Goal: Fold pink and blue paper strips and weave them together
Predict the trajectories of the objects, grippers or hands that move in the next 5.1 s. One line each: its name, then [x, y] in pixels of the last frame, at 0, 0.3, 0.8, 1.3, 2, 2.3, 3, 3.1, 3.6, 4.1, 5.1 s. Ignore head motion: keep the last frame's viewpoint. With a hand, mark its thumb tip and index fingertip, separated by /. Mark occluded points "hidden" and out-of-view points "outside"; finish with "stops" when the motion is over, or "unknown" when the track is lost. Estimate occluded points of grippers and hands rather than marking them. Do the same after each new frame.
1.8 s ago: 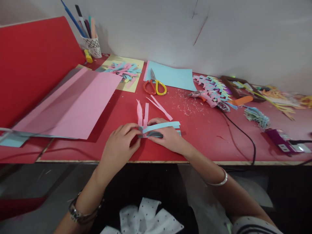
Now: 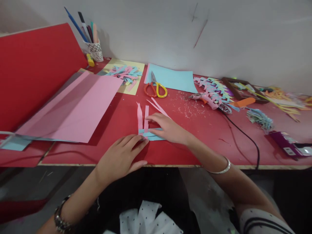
left hand: [147, 160]/[147, 141] [148, 160]/[147, 141] [147, 162]/[147, 141] [147, 159]/[147, 141] [144, 156]/[146, 142] [144, 151]/[147, 139] [145, 149]/[147, 137] [145, 150]/[147, 137] [145, 150]/[147, 138] [142, 150]/[146, 138] [143, 152]/[146, 138]
right hand: [150, 130]/[145, 122] [148, 128]/[140, 124] [146, 126]/[141, 126] [145, 127]/[141, 126] [146, 128]/[142, 124] [145, 127]/[146, 128] [147, 128]/[144, 129] [147, 129]/[143, 131] [153, 133]/[144, 129] [154, 129]/[145, 128] [154, 134]/[143, 131]

